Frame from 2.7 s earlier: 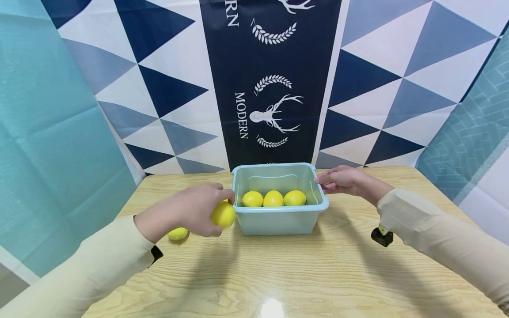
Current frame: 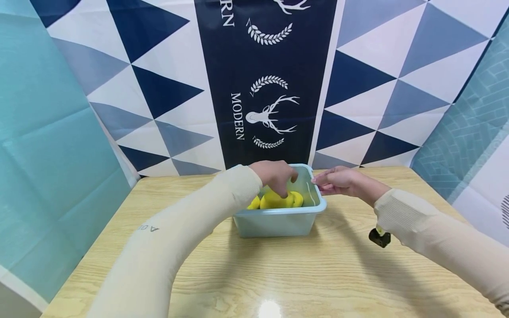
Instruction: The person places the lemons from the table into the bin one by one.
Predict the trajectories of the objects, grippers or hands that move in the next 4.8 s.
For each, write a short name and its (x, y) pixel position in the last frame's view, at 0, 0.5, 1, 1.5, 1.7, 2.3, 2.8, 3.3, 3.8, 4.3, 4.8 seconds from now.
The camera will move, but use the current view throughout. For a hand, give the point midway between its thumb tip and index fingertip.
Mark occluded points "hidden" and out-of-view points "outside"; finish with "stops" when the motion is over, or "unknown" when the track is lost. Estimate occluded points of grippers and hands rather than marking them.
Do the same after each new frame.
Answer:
left hand: (298, 189) (274, 175) (252, 175) (233, 184) (228, 189) (218, 208) (212, 220) (210, 225) (213, 226) (218, 230) (217, 234)

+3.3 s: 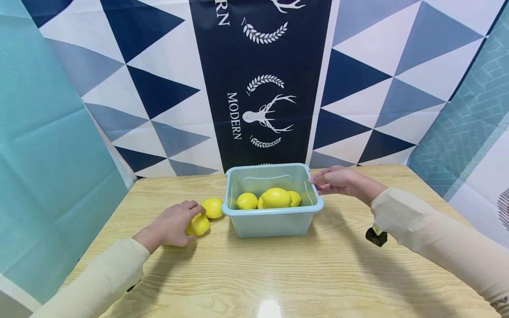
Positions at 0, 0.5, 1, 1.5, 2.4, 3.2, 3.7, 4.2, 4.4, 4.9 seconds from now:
yellow lemon: (196, 224) (199, 224) (202, 229) (201, 231) (198, 225) (200, 210) (205, 197) (209, 186) (214, 183) (227, 174)
left hand: (207, 225) (210, 226) (215, 230) (214, 234) (213, 228) (212, 214) (217, 201) (221, 189) (227, 186) (243, 176)

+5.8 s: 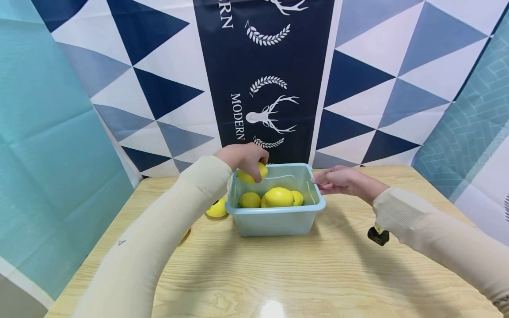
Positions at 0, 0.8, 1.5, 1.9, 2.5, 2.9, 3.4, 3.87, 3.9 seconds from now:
yellow lemon: (253, 173) (254, 195) stops
left hand: (270, 174) (271, 194) (266, 184) (253, 174) (227, 178) (210, 191) (197, 212) (189, 219) (189, 218)

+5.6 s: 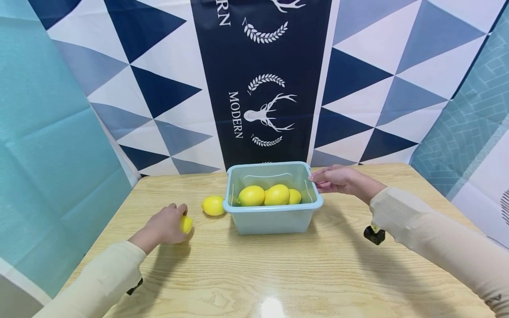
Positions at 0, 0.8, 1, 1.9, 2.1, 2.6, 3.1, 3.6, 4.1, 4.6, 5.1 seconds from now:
yellow lemon: (182, 225) (188, 218) (189, 216) (205, 195) (208, 191) (223, 176) (245, 168) (276, 164) (290, 177) (295, 188) (297, 194)
left hand: (195, 225) (199, 219) (200, 217) (215, 197) (219, 193) (237, 177) (262, 167) (292, 165) (308, 176) (311, 182) (305, 184)

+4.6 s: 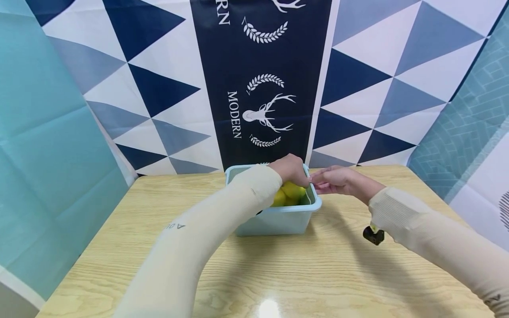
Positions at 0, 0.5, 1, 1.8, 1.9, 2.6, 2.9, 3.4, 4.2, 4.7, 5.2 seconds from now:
left hand: (310, 183) (304, 185) (284, 183) (252, 169) (246, 168) (224, 177) (224, 186) (223, 200) (225, 207) stops

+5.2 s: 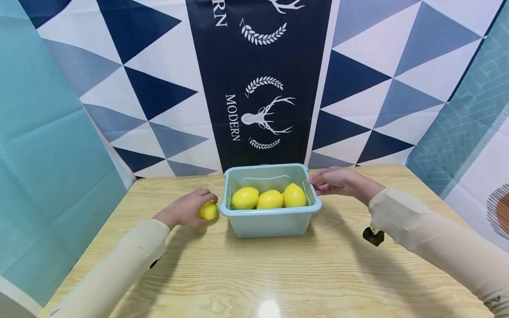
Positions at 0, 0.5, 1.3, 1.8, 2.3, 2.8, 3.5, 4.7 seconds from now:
yellow lemon: (208, 210) (205, 209) (201, 202) (205, 192) (226, 178) (257, 178) (263, 190) (263, 194)
left hand: (222, 212) (218, 212) (210, 204) (216, 194) (241, 178) (271, 178) (279, 183) (276, 193)

